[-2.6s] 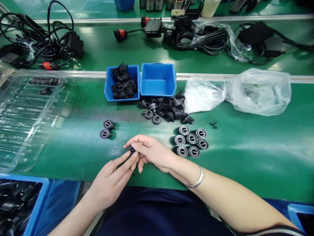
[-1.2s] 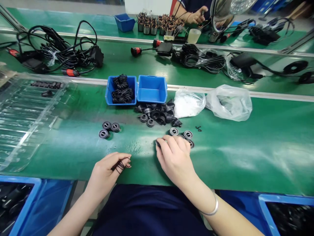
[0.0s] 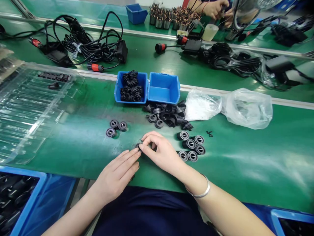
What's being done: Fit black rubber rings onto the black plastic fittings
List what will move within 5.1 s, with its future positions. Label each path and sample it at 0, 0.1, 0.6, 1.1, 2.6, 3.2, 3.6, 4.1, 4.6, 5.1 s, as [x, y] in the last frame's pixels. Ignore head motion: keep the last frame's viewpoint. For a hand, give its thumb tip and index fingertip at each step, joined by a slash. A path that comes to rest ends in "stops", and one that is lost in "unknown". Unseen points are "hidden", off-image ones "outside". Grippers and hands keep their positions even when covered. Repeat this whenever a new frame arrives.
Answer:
black round plastic fitting: [139, 146] [139, 146] [141, 150] [141, 149] [139, 151] [139, 151] [123, 134] [120, 133] stops
black round plastic fitting: [183, 156] [183, 156] [183, 156] [183, 156] [183, 156] [183, 156] [183, 156] [180, 152] [155, 155] [152, 150]
bunch of black rubber rings: hidden hidden hidden hidden hidden hidden hidden [119, 169] [128, 170] [125, 172]
left hand: [131, 169]/[140, 165] [131, 169]/[140, 165] [130, 169]/[140, 166] [130, 170]/[140, 168] [132, 174]/[143, 166] [131, 175]/[142, 168] [116, 156]/[127, 150] [126, 162]/[129, 158] [136, 164]/[140, 161] [133, 161]/[136, 153]
right hand: [141, 145]/[146, 151] [141, 145]/[145, 149] [137, 146]/[136, 146] [143, 145]/[136, 142] [138, 146]/[135, 147] [139, 144]/[136, 145] [143, 150]/[139, 144] [179, 168]/[177, 155] [153, 168]/[149, 154] [151, 153]/[154, 159]

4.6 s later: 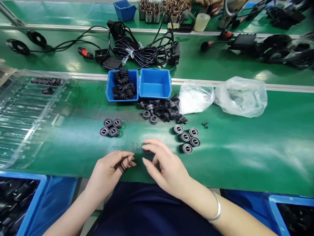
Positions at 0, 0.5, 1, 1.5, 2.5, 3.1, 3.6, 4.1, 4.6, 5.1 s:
left hand: [131, 160]/[135, 157] [128, 158]/[130, 149] [135, 169]/[144, 165] [134, 171]/[144, 166] [133, 171]/[144, 165] [136, 168]/[145, 165] [135, 168]/[144, 166] stops
right hand: [147, 163]/[143, 150] [145, 149]/[148, 154] [148, 147]/[152, 152] [148, 146]/[153, 152] [146, 146]/[146, 144] [142, 145]/[140, 145] [149, 142]/[140, 142] [148, 146]/[140, 143] [146, 143]/[140, 144] [145, 138]/[139, 142]

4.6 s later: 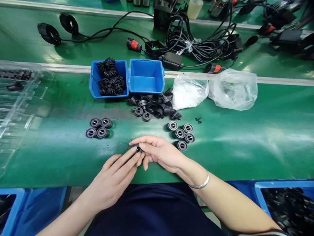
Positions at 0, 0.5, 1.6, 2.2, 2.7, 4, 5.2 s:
black round plastic fitting: [138, 149] [137, 148] [139, 146] [139, 148] [134, 140] [115, 122] [115, 122]
black round plastic fitting: [173, 126] [173, 126] [173, 126] [173, 126] [173, 126] [138, 149] [134, 147]
bunch of black rubber rings: hidden hidden hidden hidden hidden [112, 167] [127, 174]
left hand: [127, 175]/[140, 167] [128, 173]/[140, 166] [132, 173]/[144, 164] [129, 174]/[143, 164] [127, 167]/[139, 157] [117, 161]/[124, 156] [123, 170]/[131, 164]
right hand: [138, 144]/[132, 145] [137, 137]/[131, 142] [140, 137]/[135, 140] [138, 142]/[135, 139] [140, 140]/[137, 134] [137, 156]/[136, 146] [137, 145]/[142, 148]

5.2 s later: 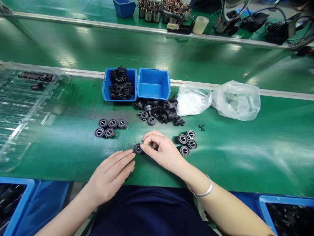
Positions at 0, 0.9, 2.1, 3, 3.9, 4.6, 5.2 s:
black round plastic fitting: [138, 149] [140, 151] [142, 154] [143, 154] [125, 140] [119, 133] [119, 133]
black round plastic fitting: [184, 151] [184, 151] [184, 151] [184, 151] [184, 151] [181, 150] [146, 148]
bunch of black rubber rings: [130, 174] [132, 176] hidden hidden hidden [120, 170] [131, 172]
left hand: [127, 170]/[135, 165] [128, 172]/[138, 168] [131, 176]/[142, 173] [131, 176]/[144, 172] [121, 164]/[130, 159] [126, 164]/[130, 163] [138, 163]/[143, 160]
right hand: [142, 146]/[146, 150] [137, 146]/[137, 147] [141, 150]/[135, 150] [143, 146]/[138, 147] [147, 147]/[141, 140] [188, 160]/[183, 152] [145, 167]/[144, 163]

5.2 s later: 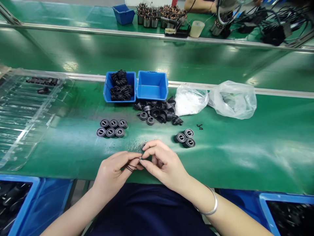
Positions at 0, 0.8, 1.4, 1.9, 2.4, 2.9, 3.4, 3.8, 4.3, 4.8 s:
left hand: [138, 160]/[142, 157] [130, 162]/[139, 158] [132, 166]/[142, 160] [134, 167]/[144, 161] [132, 167]/[142, 160] [131, 167]/[142, 160] [133, 167]/[144, 162] [134, 168]/[144, 162] [137, 172]/[147, 169] [135, 172]/[145, 170]
right hand: [144, 163]/[144, 160] [148, 144]/[153, 149] [148, 141]/[153, 147] [148, 143]/[153, 148] [146, 142]/[151, 147] [145, 143]/[143, 142] [141, 143]/[140, 145] [148, 142]/[140, 141] [148, 147]/[140, 147] [149, 141]/[141, 144]

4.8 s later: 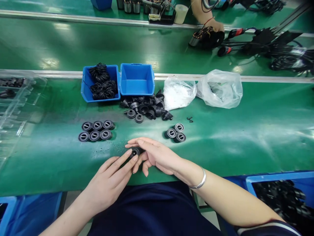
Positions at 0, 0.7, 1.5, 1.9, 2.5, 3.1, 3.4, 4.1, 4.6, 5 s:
black round plastic fitting: [135, 152] [137, 153] [135, 152] [125, 134] [115, 125] stops
black round plastic fitting: [171, 133] [171, 133] [171, 133] [171, 133] [171, 134] [137, 148] [137, 148] [138, 147] stops
bunch of black rubber rings: hidden hidden hidden hidden [122, 175] [128, 168] [125, 162] [133, 170] hidden hidden
left hand: [125, 176]/[137, 171] [129, 178]/[141, 170] [128, 179]/[139, 171] [124, 160]/[131, 151] [116, 172]/[124, 176] [127, 161]/[135, 157] [123, 160]/[130, 154] [127, 170]/[137, 163] stops
right hand: [137, 141]/[129, 145] [134, 145]/[131, 145] [136, 144]/[132, 145] [141, 144]/[138, 135] [169, 147]/[169, 134] [135, 167]/[136, 164] [140, 152]/[143, 157] [140, 143]/[145, 149] [135, 144]/[137, 142] [137, 140]/[135, 143]

